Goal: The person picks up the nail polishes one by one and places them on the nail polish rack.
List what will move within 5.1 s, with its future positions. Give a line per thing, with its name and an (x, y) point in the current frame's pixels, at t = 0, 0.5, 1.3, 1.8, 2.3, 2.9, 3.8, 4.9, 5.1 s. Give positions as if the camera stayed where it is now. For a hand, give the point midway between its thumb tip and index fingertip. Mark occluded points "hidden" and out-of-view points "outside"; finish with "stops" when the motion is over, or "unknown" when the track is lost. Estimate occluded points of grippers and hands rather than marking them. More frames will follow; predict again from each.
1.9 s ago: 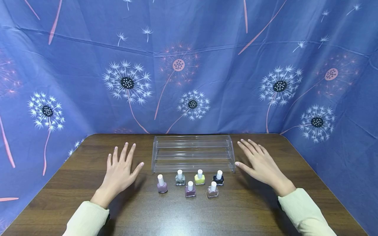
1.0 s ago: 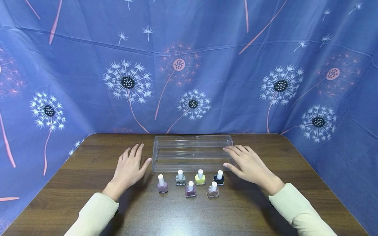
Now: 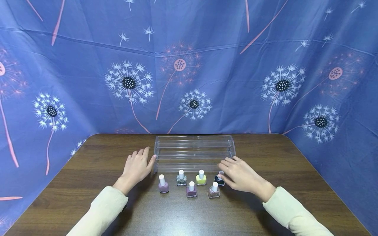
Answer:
black nail polish bottle: (220, 179) (220, 179) (220, 179) (219, 175) (217, 167) (210, 160) (198, 149) (184, 136) (183, 136)
right hand: (223, 174) (223, 177) (224, 176) (224, 172) (222, 165) (214, 157) (202, 146) (187, 133) (186, 132)

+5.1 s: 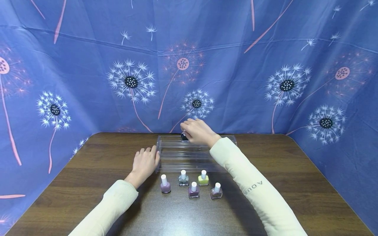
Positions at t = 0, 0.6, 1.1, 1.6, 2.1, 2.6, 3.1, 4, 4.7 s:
right hand: (188, 132) (187, 134) (186, 136) (186, 135) (189, 133) (191, 137) (198, 144) (203, 162) (206, 172)

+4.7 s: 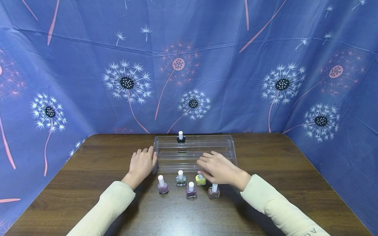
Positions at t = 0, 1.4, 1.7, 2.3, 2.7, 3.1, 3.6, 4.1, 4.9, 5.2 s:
yellow nail polish bottle: (200, 179) (200, 179) (200, 179) (200, 176) (202, 171) (204, 163) (206, 154) (209, 143) (210, 135) (209, 136)
right hand: (203, 171) (203, 177) (203, 176) (204, 172) (205, 167) (208, 160) (211, 150) (213, 138) (214, 130) (214, 132)

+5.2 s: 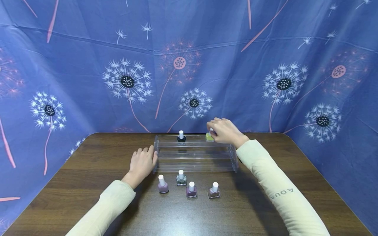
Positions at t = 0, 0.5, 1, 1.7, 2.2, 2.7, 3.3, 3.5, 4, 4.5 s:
right hand: (215, 132) (214, 134) (213, 134) (213, 132) (213, 133) (214, 142) (215, 155) (215, 160) (215, 169) (214, 176)

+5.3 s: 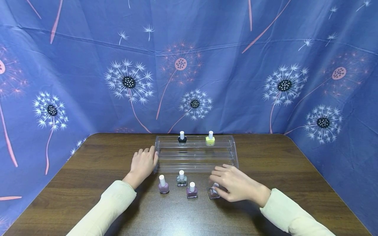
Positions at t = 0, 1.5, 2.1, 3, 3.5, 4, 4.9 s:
brownish glitter nail polish bottle: (214, 192) (215, 191) (213, 187) (207, 176) (202, 169) (196, 163) (187, 153)
right hand: (216, 186) (220, 190) (219, 185) (213, 173) (208, 168) (202, 162) (192, 151)

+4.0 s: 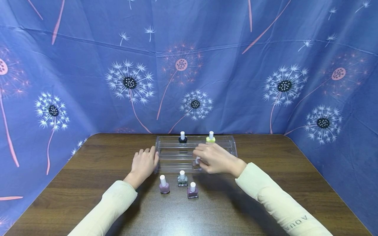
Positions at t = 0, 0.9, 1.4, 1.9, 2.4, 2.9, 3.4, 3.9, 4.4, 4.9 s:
brownish glitter nail polish bottle: (197, 163) (188, 153) (185, 148) stops
right hand: (202, 162) (192, 151) (189, 146) (187, 146) (186, 148) (186, 148) (185, 148) (185, 147) (186, 144) (190, 149)

